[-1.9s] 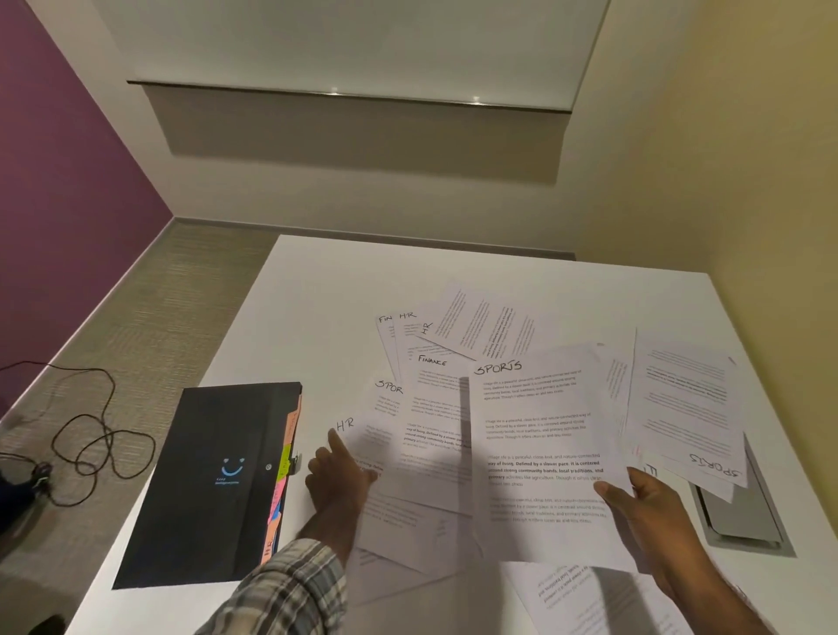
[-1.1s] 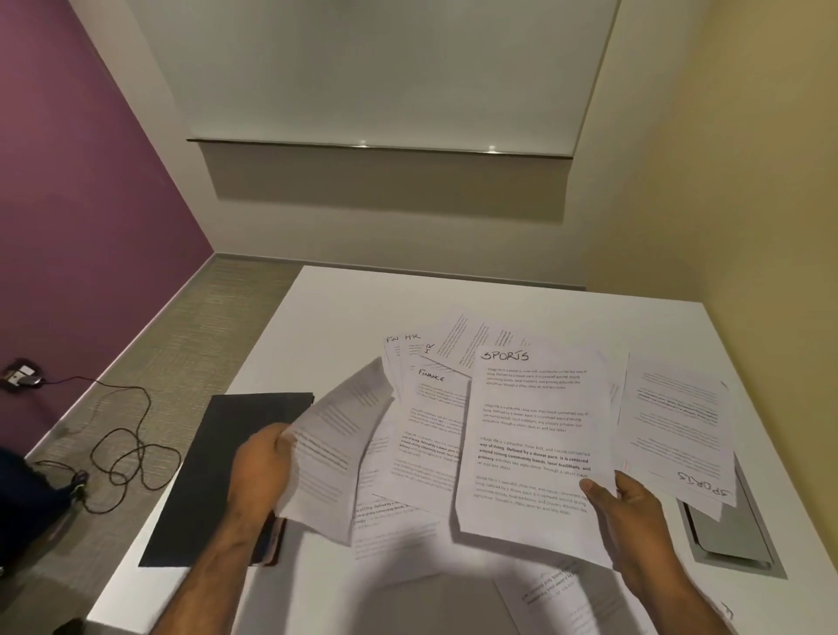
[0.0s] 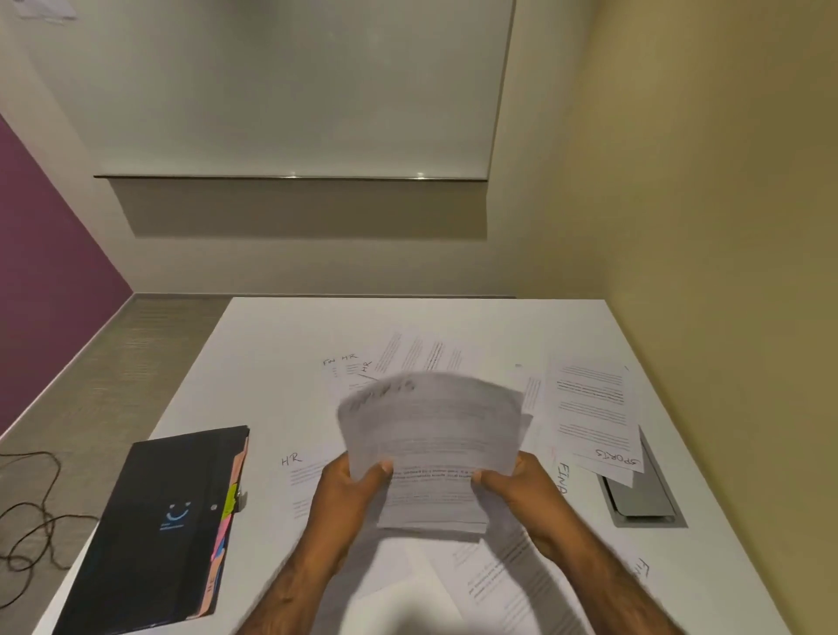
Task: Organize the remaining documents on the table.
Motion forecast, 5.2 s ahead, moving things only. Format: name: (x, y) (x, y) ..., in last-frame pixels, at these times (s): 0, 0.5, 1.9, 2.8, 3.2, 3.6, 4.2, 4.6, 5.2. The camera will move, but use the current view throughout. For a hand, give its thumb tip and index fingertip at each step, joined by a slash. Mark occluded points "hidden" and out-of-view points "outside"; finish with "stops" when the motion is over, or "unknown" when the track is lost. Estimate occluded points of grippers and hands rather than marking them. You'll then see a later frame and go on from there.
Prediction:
stack of SPORTS papers: (432, 452) (438, 489) (432, 468) (470, 451) (465, 434) (417, 396) (405, 457) (423, 437) (422, 414)
SPORTS text sheet: (592, 410) (592, 410) (592, 410) (591, 406) (585, 394) (562, 382) (480, 446) (431, 432) hidden
left hand: (387, 467)/(388, 454) (402, 507)/(401, 490) (403, 469)/(397, 477) (456, 441)/(438, 435) (460, 435)/(438, 428) (403, 393)/(391, 395) (410, 398)/(418, 396) (385, 382)/(405, 387) (379, 394)/(390, 384)
right hand: (475, 477)/(468, 457) (483, 513)/(473, 478) (488, 470)/(482, 477) (611, 449)/(641, 453) (617, 431)/(618, 425) (622, 392)/(609, 378) (421, 330)/(405, 328) (396, 316)/(380, 314) (465, 421)/(455, 409)

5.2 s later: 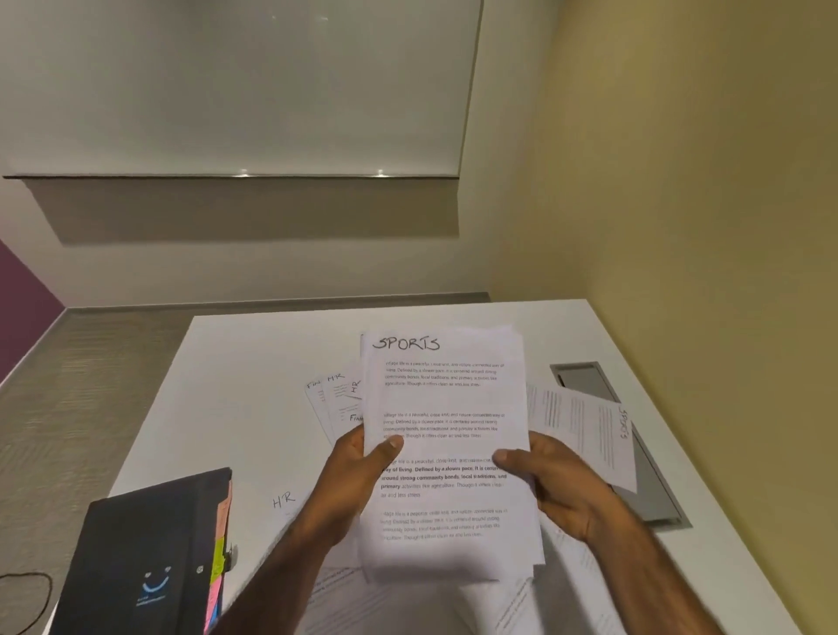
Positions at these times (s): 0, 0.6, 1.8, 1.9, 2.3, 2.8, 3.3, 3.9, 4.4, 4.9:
stack of SPORTS papers: (448, 456) (455, 481) (474, 462) (477, 459) (467, 439) (464, 457) (395, 446) (370, 516) stops
SPORTS text sheet: (580, 429) (580, 429) (573, 418) (575, 418) (653, 381) (573, 465) hidden hidden hidden hidden
left hand: (399, 438)/(408, 424) (426, 499)/(420, 483) (464, 452)/(440, 457) (464, 449)/(443, 453) (441, 432)/(441, 426) (423, 431)/(431, 420) (345, 446)/(351, 430) (332, 507)/(333, 484) (330, 509)/(335, 486) (336, 509)/(345, 490)
right hand: (496, 461)/(481, 445) (499, 500)/(493, 493) (618, 469)/(622, 474) (631, 464)/(627, 462) (727, 353)/(716, 350) (581, 364)/(570, 364) (456, 452)/(448, 435) (420, 527)/(415, 497) (433, 531)/(423, 520) (428, 525)/(424, 509)

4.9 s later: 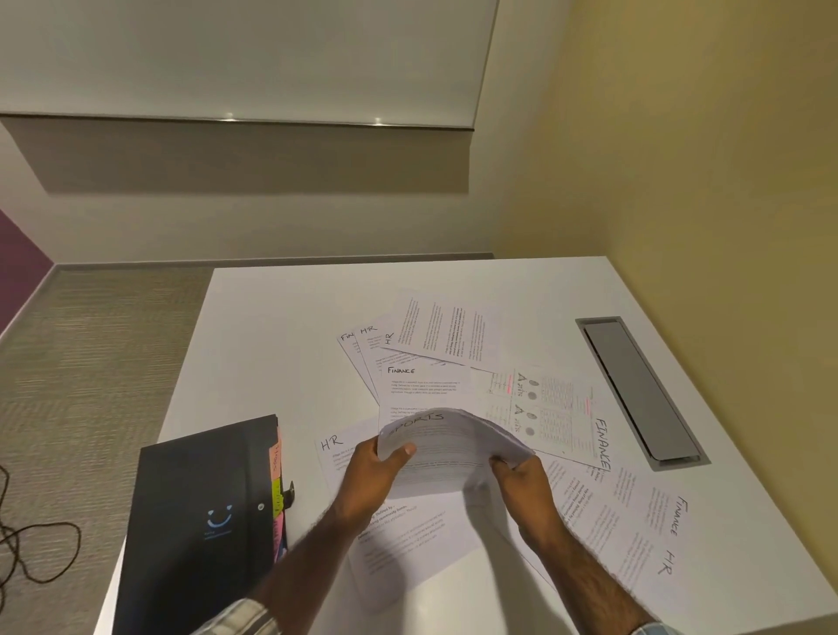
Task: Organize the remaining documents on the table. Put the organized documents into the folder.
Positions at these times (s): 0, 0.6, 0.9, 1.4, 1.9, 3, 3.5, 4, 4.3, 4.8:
stack of SPORTS papers: (443, 452) (442, 449) (437, 453) (420, 471) (403, 516) (357, 494) (305, 490) (270, 503) (257, 505) (251, 543)
black expanding folder with smiley: (206, 524) (206, 524) (206, 524) (206, 524) (206, 524) (221, 532) (202, 536) (202, 532) (207, 538) (221, 533)
left hand: (414, 444)/(416, 429) (410, 439)/(414, 428) (404, 445)/(408, 439) (379, 454)/(384, 446) (315, 510)/(335, 520) (265, 520)/(244, 531) (221, 536)/(223, 554) (226, 526)/(229, 520) (230, 528)/(231, 519) (231, 522)/(234, 525)
right hand: (494, 460)/(488, 446) (490, 456)/(486, 447) (492, 463)/(479, 456) (470, 472)/(459, 452) (455, 507)/(444, 493) (401, 491)/(396, 485) (354, 482)/(347, 478) (304, 495)/(297, 501) (271, 497)/(268, 495) (249, 514)/(246, 510)

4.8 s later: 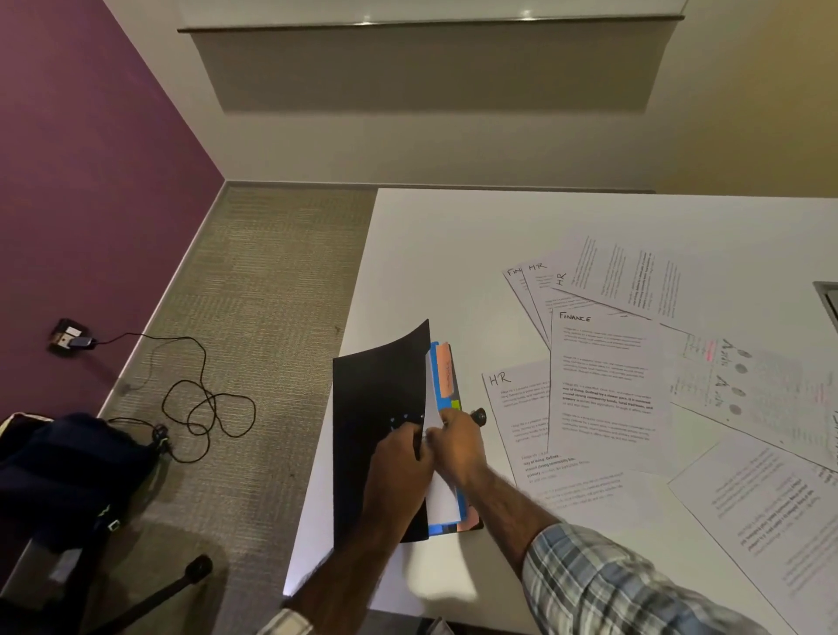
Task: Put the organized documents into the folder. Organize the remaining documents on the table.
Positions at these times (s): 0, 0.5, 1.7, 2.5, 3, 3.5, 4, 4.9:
stack of SPORTS papers: (436, 458) (447, 493) hidden hidden hidden hidden hidden hidden
FINANCE sheet with diagrams: (753, 393) (753, 393) (753, 393) (753, 393) (753, 393) (753, 383) outside (789, 444)
left hand: (427, 437)/(427, 439) (441, 443)/(439, 450) (727, 524)/(692, 464) (800, 564)/(784, 495) (798, 556)/(786, 491) (762, 539)/(766, 441) (827, 451)/(795, 399) (752, 381)/(757, 389)
right hand: (433, 431)/(430, 428) (446, 428)/(448, 440) outside outside outside outside outside outside

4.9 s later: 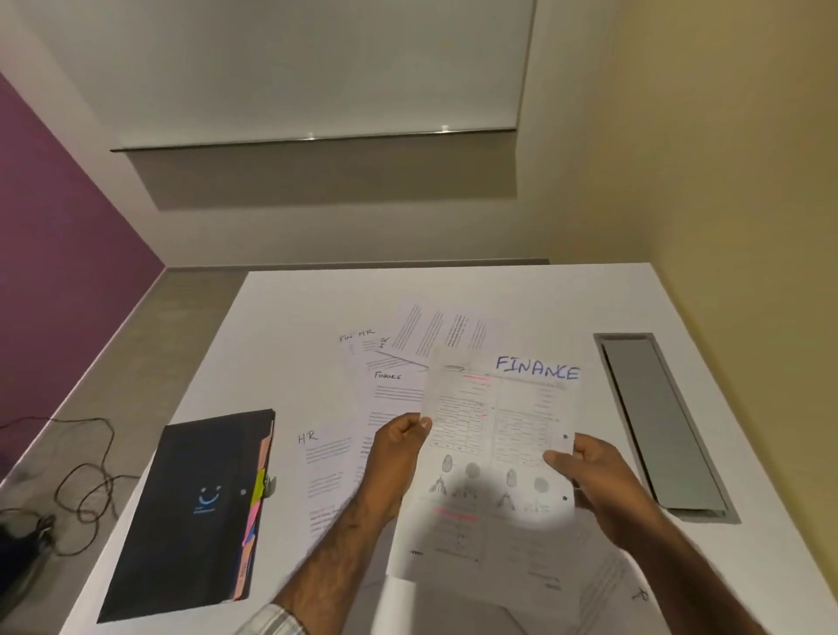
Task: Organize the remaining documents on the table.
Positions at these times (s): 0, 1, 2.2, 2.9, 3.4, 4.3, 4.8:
FINANCE sheet with diagrams: (495, 478) (537, 475) hidden hidden hidden hidden hidden
FINANCE text sheet: (386, 406) (409, 432) (471, 437) (481, 458) (462, 439) (480, 423) (485, 419)
FINANCE text sheet: (350, 360) (350, 360) (350, 360) (350, 360) (350, 360) (357, 380) (378, 375)
left hand: (428, 421)/(439, 428) (362, 450)/(366, 453) (429, 427)/(436, 415) (426, 463)/(430, 465) (383, 434)/(389, 451) (360, 351)/(335, 340) (377, 346)/(367, 347)
right hand: (545, 455)/(537, 439) (598, 452)/(602, 472) (528, 418)/(514, 409) (512, 472)/(510, 453) (496, 439)/(494, 435) (504, 436)/(508, 432) (510, 433)/(513, 427)

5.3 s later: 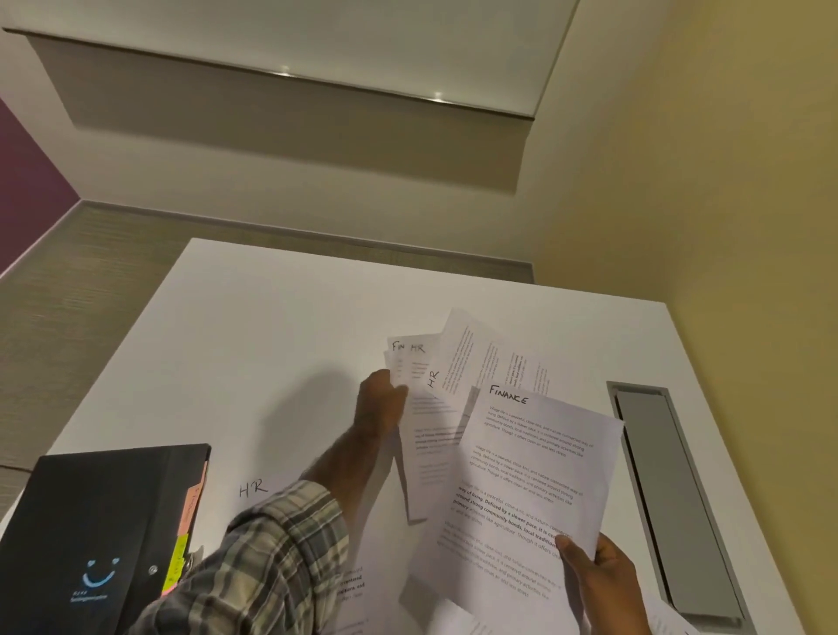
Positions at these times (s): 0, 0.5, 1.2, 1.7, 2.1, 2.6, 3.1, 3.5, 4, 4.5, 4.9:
FINANCE text sheet: (521, 511) (527, 531) (543, 500) (501, 604) outside (538, 633) (541, 625) (543, 604) (485, 626) (500, 620) (485, 592)
FINANCE text sheet: (401, 426) (300, 421) (106, 527) outside outside hidden hidden hidden hidden hidden hidden
FINANCE text sheet: (668, 618) (668, 618) (668, 618) (668, 618) (668, 618) (668, 618) (668, 618) (609, 600) (581, 565) (582, 558) (594, 540)
HR text sheet: (435, 429) (373, 454) (361, 473) (361, 473) (361, 473) (361, 473) (361, 473) (361, 473) hidden hidden hidden
left hand: (401, 391)/(401, 389) (270, 381)/(281, 401) outside/(23, 471) (269, 564)/(304, 541) (426, 616)/(435, 575) outside/(473, 633) outside (505, 597)/(513, 590) outside/(441, 591) (468, 631)/(459, 597) (450, 606)/(446, 575)
right hand: (559, 542)/(559, 532) (565, 567)/(566, 555) (603, 527)/(595, 499) (577, 590)/(548, 560) (608, 618)/(607, 556) (589, 634)/(587, 604) outside outside outside outside (711, 621)/(721, 599)

